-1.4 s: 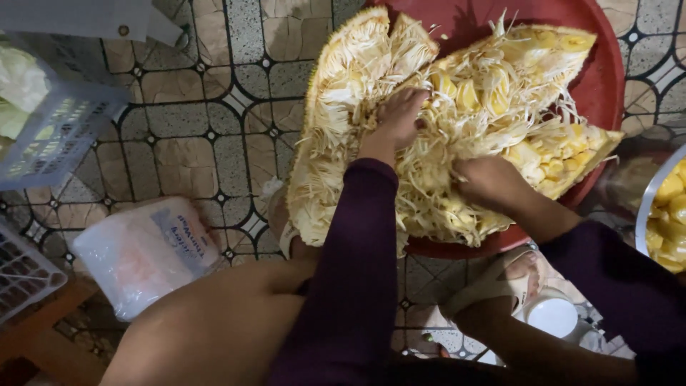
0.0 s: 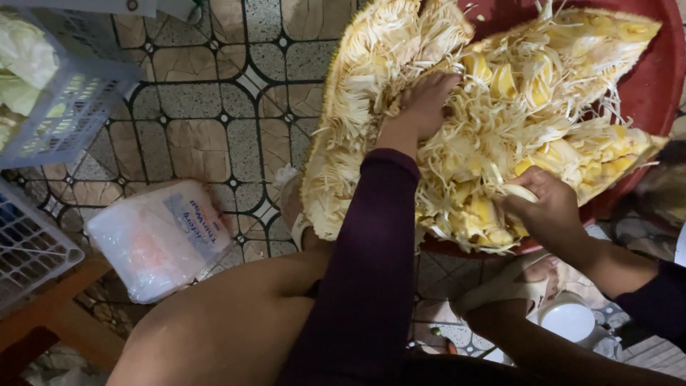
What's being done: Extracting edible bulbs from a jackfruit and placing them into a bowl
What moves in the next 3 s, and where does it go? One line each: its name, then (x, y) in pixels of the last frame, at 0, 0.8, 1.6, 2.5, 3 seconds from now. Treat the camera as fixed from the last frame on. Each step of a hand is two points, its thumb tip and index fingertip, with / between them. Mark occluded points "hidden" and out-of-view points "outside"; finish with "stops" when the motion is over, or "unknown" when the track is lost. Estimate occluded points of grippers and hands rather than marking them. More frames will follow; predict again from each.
left hand: (423, 118)/(463, 80) (435, 109)/(457, 81) (448, 113)/(460, 82) (453, 105)/(463, 77) (449, 105)/(459, 79)
right hand: (503, 197)/(509, 194) (509, 152)/(520, 130) (452, 176)/(454, 156) (492, 184)/(500, 185) (456, 180)/(446, 171)

